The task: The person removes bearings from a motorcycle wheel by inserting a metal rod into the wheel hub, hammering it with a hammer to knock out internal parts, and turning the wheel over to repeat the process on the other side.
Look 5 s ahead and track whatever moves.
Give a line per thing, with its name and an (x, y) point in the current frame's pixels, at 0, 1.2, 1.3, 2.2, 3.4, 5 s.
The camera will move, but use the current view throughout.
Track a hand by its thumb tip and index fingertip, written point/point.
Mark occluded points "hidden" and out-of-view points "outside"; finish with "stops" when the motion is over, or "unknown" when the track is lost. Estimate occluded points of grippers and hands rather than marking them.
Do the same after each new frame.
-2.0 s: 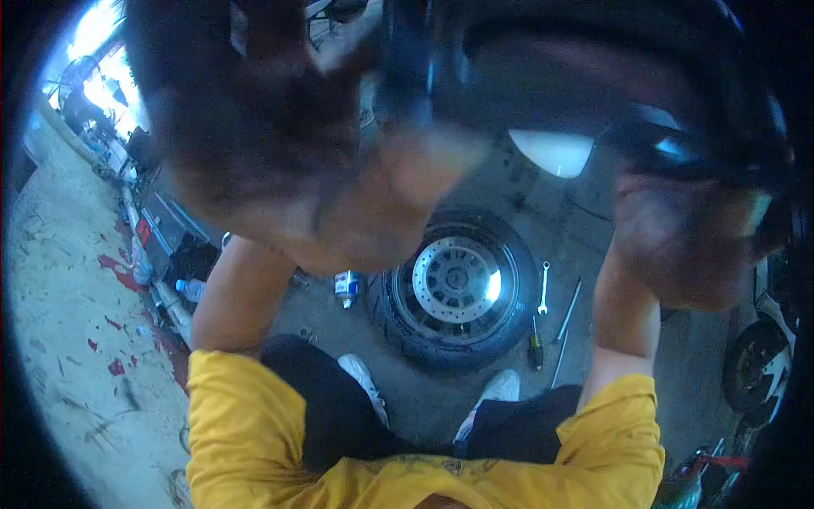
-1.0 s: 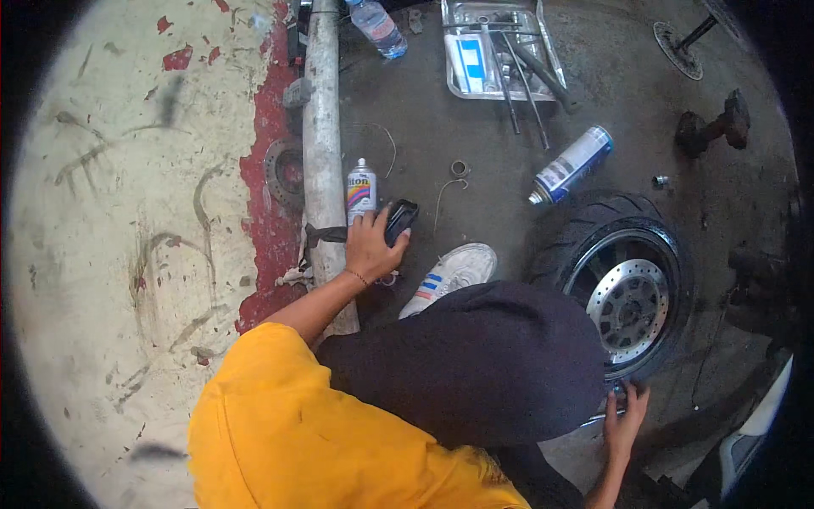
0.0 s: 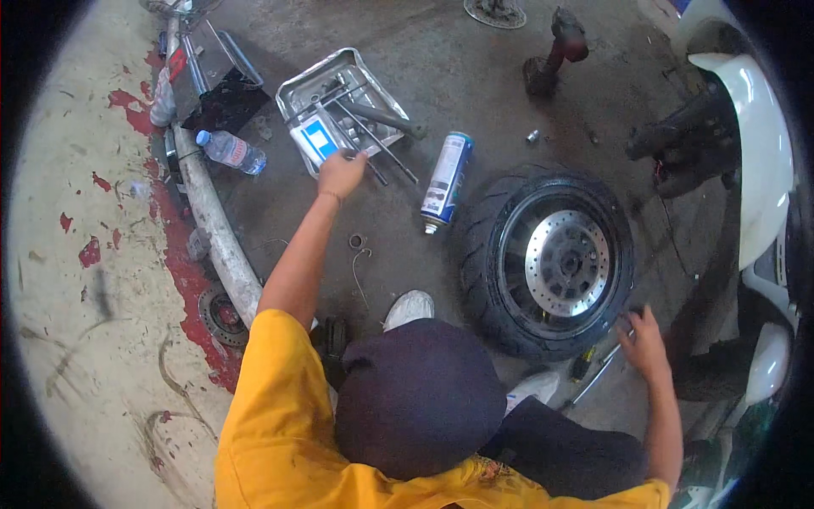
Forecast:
long black-handled screwdriver: (568, 397) (568, 397) (566, 394) (596, 358) (568, 336) (565, 333)
left hand: (363, 149)/(352, 152) (344, 152)/(330, 134) (350, 148)/(334, 122) (494, 194)/(481, 158) (501, 189)/(478, 164) (502, 188)/(489, 162)
right hand: (623, 328)/(629, 312) (594, 371)/(602, 374) (600, 373)/(605, 377) (611, 380)/(616, 366) (602, 345)/(597, 330) (594, 346)/(593, 328)

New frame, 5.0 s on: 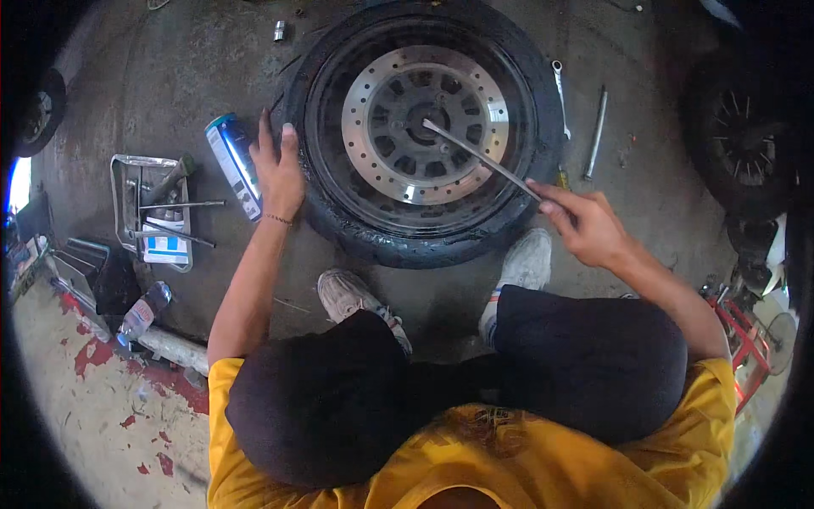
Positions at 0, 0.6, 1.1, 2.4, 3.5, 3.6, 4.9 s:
long black-handled screwdriver: (515, 181) (513, 192) (509, 194) (507, 198) (510, 194) (510, 193) (506, 204)
right hand: (547, 201)/(533, 174) (542, 241)/(522, 190) (536, 226)/(527, 186) (552, 258)/(544, 232) (553, 254)/(545, 226) (553, 253)/(545, 225) (545, 262)/(544, 225)

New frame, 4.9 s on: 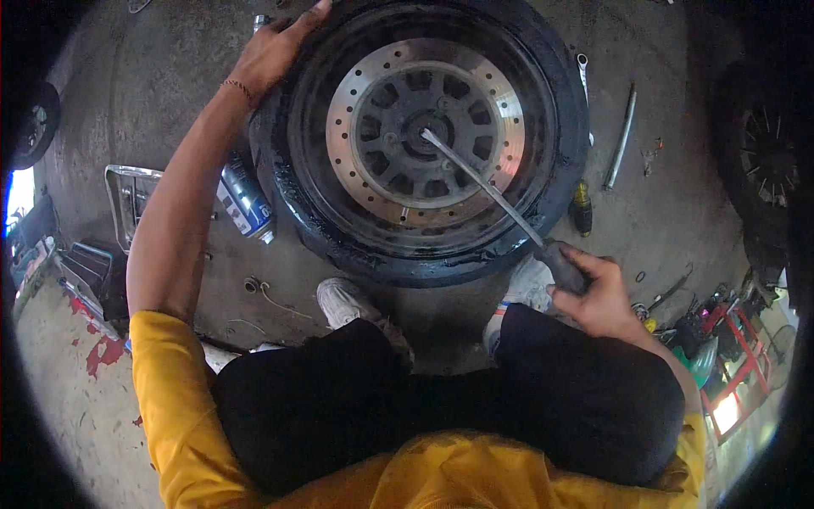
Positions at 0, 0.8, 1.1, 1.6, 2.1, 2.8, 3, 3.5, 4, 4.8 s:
long black-handled screwdriver: (516, 216) (515, 211) (553, 232) (594, 190) (595, 12) (516, 231) (520, 235) (527, 234) (521, 227) (513, 218)
left hand: (330, 3)/(301, 20) (326, 5)/(294, 20) (322, 3)/(294, 30) (304, 15)/(273, 47) (269, 195)/(283, 195) (304, 53)/(271, 37) (325, 22)/(294, 18) (334, 21)/(301, 20) stops
right hand: (554, 288)/(557, 245) (558, 274)/(562, 230) (579, 315)/(575, 274) (556, 230)/(561, 209) (591, 50)/(586, 31) (550, 285)/(558, 256) (551, 290)/(561, 262) (556, 287)/(572, 259) (545, 275)/(556, 250) (538, 268)/(559, 238)

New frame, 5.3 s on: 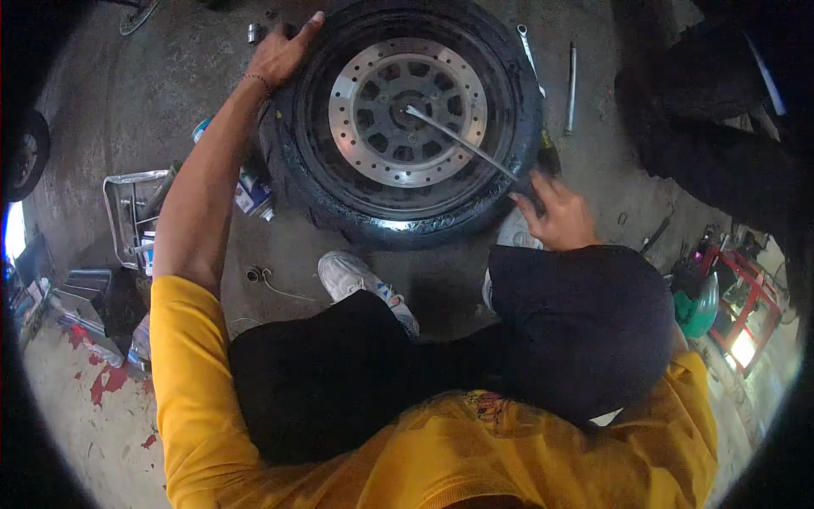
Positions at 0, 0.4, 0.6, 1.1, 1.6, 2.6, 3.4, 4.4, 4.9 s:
long black-handled screwdriver: (491, 162) (505, 169) (535, 159) (563, 116) (536, 18) (499, 155) (491, 131) (528, 136) (535, 73)
left hand: (322, 17)/(282, 25) (323, 22)/(285, 34) (317, 22)/(287, 37) (309, 21)/(279, 39) (274, 106)/(261, 139) (291, 21)/(291, 34) (298, 26)/(291, 42) (247, 120)/(236, 118) (179, 270)/(181, 262)
right hand: (516, 196)/(532, 170) (535, 208)/(536, 196) (552, 208)/(555, 200) (548, 132)/(537, 132) (530, 29)/(545, 28) (531, 182)/(545, 198) (519, 167)/(528, 153) (550, 167)/(554, 155) (556, 94)/(563, 90)

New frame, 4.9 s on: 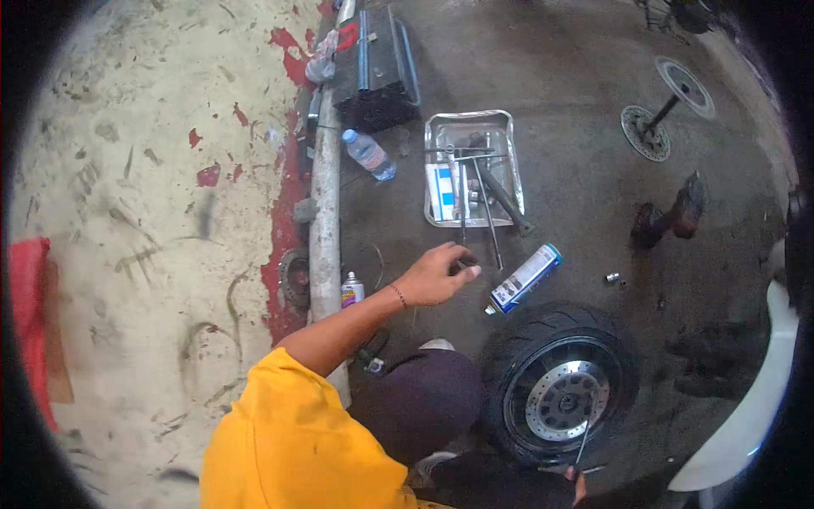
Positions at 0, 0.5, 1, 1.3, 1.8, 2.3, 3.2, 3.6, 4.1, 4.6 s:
long black-handled screwdriver: (581, 449) (621, 446) (525, 299) (526, 300) (508, 292) (519, 390) (569, 499) (556, 499) (553, 475) (557, 483)
small dark seal ring: hidden hidden hidden hidden (320, 70) (312, 90) (526, 280) (589, 278) (590, 291) (590, 291)
left hand: (470, 269)/(466, 257) (282, 199)/(288, 206) (288, 97)/(287, 102) (320, 70)/(316, 69) (327, 73)/(320, 70) (328, 86)/(325, 92) (540, 292)/(532, 284) (585, 280)/(591, 270) (558, 296)/(568, 281) unknown
right hand: (571, 465)/(574, 467) (609, 473)/(611, 485) (519, 366)/(530, 380) (512, 361)/(526, 375) (496, 358)/(513, 372) (490, 449)/(499, 468) outside (519, 508)/outside (529, 485)/(535, 492) (563, 453)/(559, 456)

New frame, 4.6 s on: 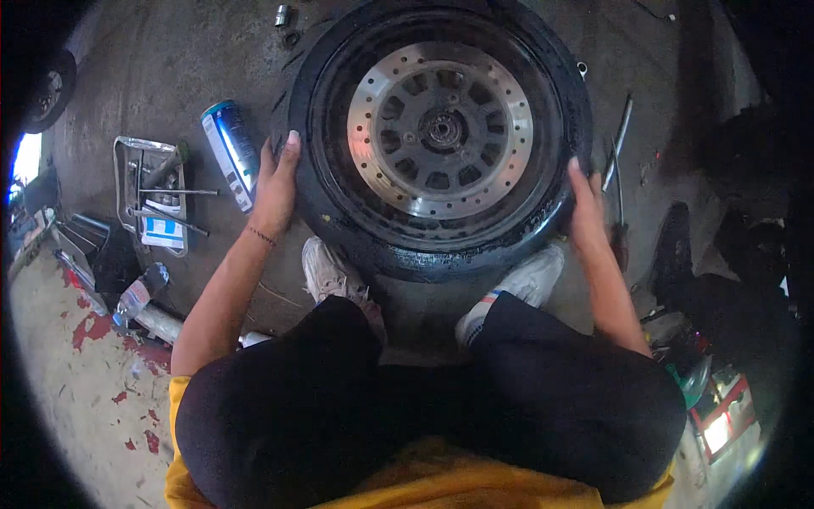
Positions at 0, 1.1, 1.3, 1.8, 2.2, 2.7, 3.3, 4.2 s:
motorcycle wheel with brake disc: (439, 131) (449, 28) (484, 19) outside (237, 18) outside (120, 30) (414, 189)
small dark seal ring: hidden (349, 98) (349, 98) (349, 98) (335, 105) (353, 200) hidden hidden
right hand: (574, 159)/(583, 158) (641, 146)/(652, 105) (460, 137)/(458, 86) (420, 129)/(412, 103) (342, 117)/(343, 90) (363, 202)/(328, 166) (294, 50)/(297, 28) (599, 209)/(555, 193)

